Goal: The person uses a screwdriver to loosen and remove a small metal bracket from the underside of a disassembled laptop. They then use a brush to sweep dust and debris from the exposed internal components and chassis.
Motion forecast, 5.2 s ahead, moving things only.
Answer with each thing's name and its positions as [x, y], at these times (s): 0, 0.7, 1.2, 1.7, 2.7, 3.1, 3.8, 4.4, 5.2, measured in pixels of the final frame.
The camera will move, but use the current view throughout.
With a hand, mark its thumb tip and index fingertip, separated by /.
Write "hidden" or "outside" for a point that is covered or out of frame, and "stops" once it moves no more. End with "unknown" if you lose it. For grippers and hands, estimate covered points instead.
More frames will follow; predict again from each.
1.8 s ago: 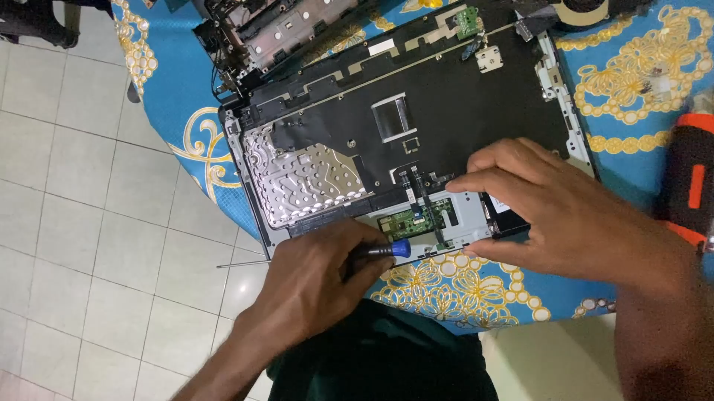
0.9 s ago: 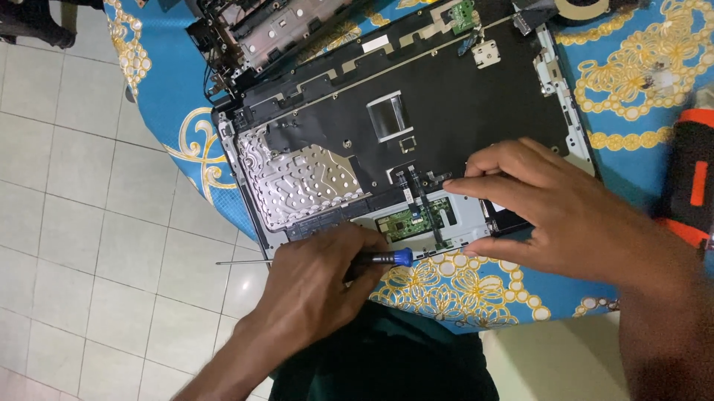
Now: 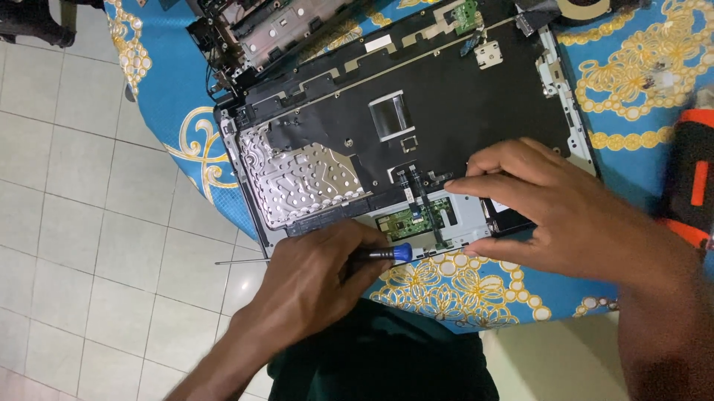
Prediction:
black screwdriver with blue cap: [320, 257] [325, 263] [324, 264] [324, 263] [349, 291] [347, 291] [341, 307] [333, 302] [342, 300]
left hand: [384, 264]/[383, 246] [379, 270]/[381, 247] [388, 266]/[381, 245] [388, 267]/[385, 245] [399, 297]/[433, 266] [408, 298]/[435, 259] [403, 318]/[423, 283] [405, 308]/[423, 266] [407, 310]/[419, 259]

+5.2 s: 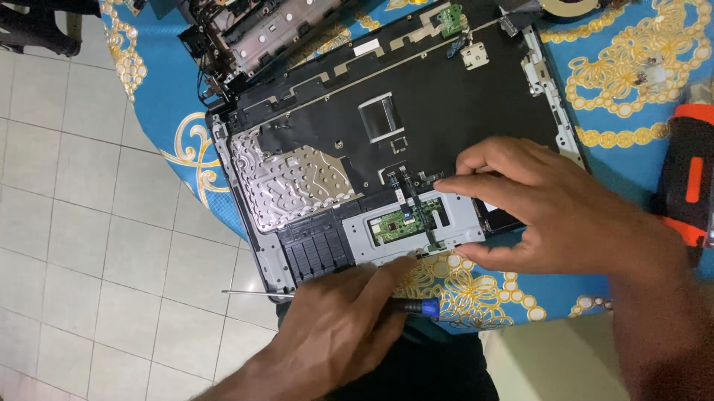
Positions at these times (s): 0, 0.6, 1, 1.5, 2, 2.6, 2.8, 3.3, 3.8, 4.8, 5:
black screwdriver with blue cap: [332, 300] [315, 304] [324, 319] hidden [244, 339] [244, 351] [256, 349] [248, 354] [245, 353] [236, 357] [235, 358]
left hand: [399, 310]/[409, 258] [376, 315]/[394, 268] [354, 323]/[377, 281] unknown

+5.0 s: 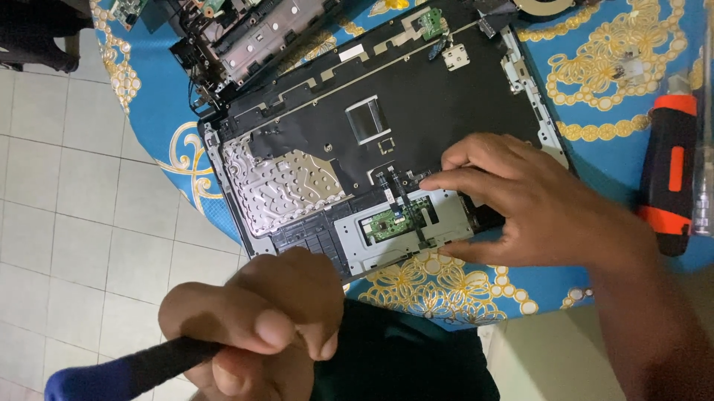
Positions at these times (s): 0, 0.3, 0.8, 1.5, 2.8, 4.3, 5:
black screwdriver with blue cap: [212, 349] [214, 348] [227, 342] [244, 291] [217, 274] [200, 307] [172, 353]
left hand: [228, 348]/[274, 325] [230, 347]/[273, 331] [242, 354]/[277, 321] [385, 272]/[398, 255] [366, 272]/[381, 252] [344, 282]/[354, 267] [307, 265]/[316, 247]

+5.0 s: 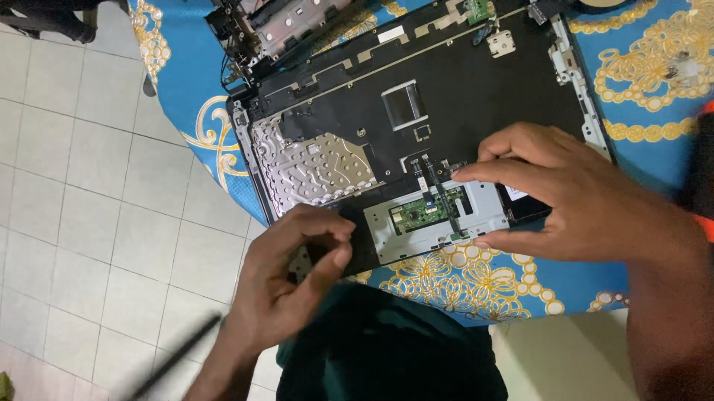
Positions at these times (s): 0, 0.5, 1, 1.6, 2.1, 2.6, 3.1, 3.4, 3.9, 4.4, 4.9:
black screwdriver with blue cap: [206, 327] [330, 325] [344, 313] [361, 302] [372, 292] [374, 290] [387, 292] stops
left hand: [343, 249]/[350, 232] [381, 278]/[368, 207] [385, 273]/[367, 208] [391, 273]/[366, 212] [396, 267]/[363, 209] [394, 265]/[364, 209] [400, 256]/[374, 210] [401, 254]/[377, 212] [399, 248]/[377, 214] [402, 255]/[379, 211] [402, 254]/[379, 212]

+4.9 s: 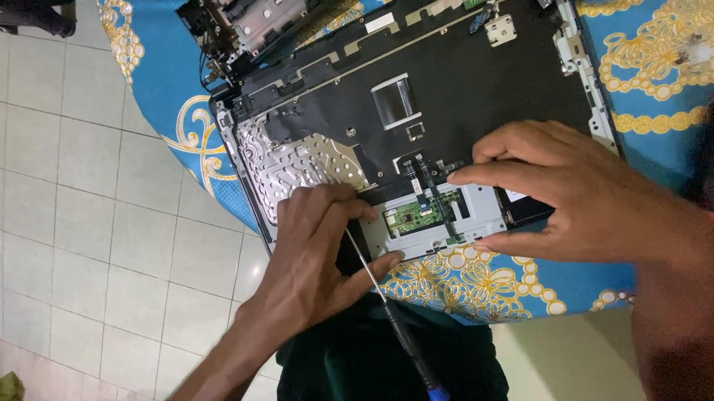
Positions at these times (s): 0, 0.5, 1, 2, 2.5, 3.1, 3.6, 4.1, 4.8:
black screwdriver with blue cap: [383, 296] [384, 303] [384, 305] [375, 311] [381, 309] [368, 322] [360, 343] [362, 339] [358, 324]
left hand: [396, 259]/[372, 215] [394, 264]/[367, 223] [391, 264]/[369, 232] [391, 262]/[374, 211] [400, 282]/[376, 217] [385, 293]/[377, 249] [377, 289]/[377, 260] [377, 283]/[371, 261] [380, 273]/[372, 260]
right hand: [484, 248]/[454, 179] [487, 247]/[450, 177] [489, 244]/[452, 178] [481, 252]/[446, 181] [482, 250]/[449, 177] [487, 253]/[450, 185] [486, 249]/[453, 176] [465, 285]/[468, 272] [428, 269]/[436, 259]

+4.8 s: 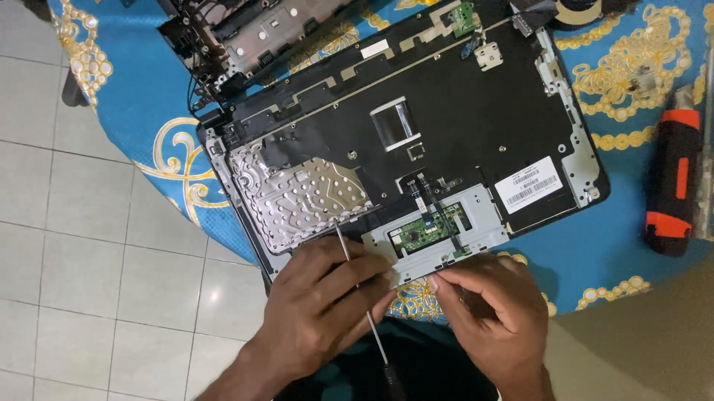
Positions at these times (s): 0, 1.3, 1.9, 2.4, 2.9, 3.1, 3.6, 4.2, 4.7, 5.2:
black screwdriver with blue cap: [380, 348] [385, 353] [389, 359] [390, 355] [388, 349] [386, 348] [383, 355] [381, 362] [331, 375] [306, 359]
silver metal touchpad bracket: [435, 235] [435, 235] [435, 237] [436, 235] [435, 234] [436, 234] [439, 237] [438, 235] [443, 215] [433, 201]
left hand: [395, 292]/[387, 280] [399, 296]/[392, 286] [399, 305]/[396, 293] [397, 302]/[393, 291] [398, 301]/[395, 287] [398, 300]/[392, 287] [396, 302]/[390, 290] [393, 304]/[385, 286] [337, 297]/[330, 275] [305, 285]/[299, 270]
right hand: [434, 283]/[441, 273] [463, 270]/[455, 191] [460, 270]/[454, 198] [448, 270]/[448, 239] [447, 265]/[449, 239] [446, 267]/[447, 239] [452, 268]/[448, 231] [494, 240]/[481, 221] [487, 209]/[488, 171] [487, 190]/[497, 152]

